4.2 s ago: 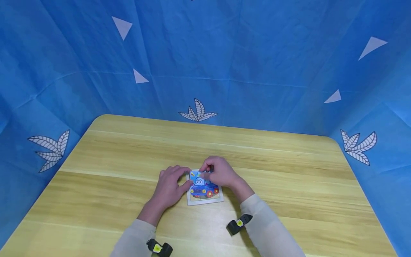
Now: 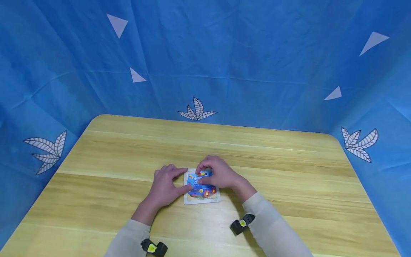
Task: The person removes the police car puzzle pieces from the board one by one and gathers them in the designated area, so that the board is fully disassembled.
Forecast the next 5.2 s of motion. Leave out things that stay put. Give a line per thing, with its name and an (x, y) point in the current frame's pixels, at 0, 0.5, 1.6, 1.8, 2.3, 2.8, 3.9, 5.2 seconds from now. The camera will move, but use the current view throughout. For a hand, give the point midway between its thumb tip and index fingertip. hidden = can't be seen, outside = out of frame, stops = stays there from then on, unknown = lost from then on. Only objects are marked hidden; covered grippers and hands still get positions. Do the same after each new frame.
light blue corner puzzle piece with logo: (192, 178) (193, 177) (223, 173) (230, 172) (244, 173) (245, 173) stops
right hand: (199, 177) (197, 178) (227, 173) (235, 173) (248, 173) (244, 173) (205, 177) (200, 176)

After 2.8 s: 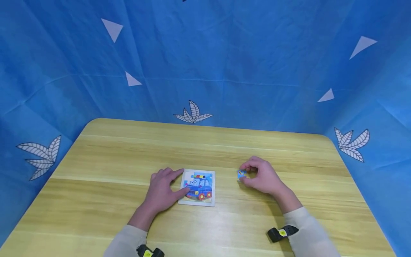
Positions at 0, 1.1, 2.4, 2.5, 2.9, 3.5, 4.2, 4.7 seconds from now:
right hand: (240, 174) (202, 179) (197, 179) (197, 179) (196, 179) (198, 180) (201, 178) (201, 178)

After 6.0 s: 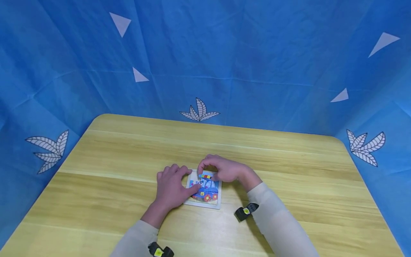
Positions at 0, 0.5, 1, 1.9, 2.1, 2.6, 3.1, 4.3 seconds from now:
puzzle piece with red and yellow siren: (205, 176) (206, 176) (204, 172) (203, 172) (203, 171) (209, 171) (231, 170) (267, 177)
right hand: (207, 176) (207, 176) (205, 171) (207, 174) (207, 173) (213, 172) (235, 172) (271, 178)

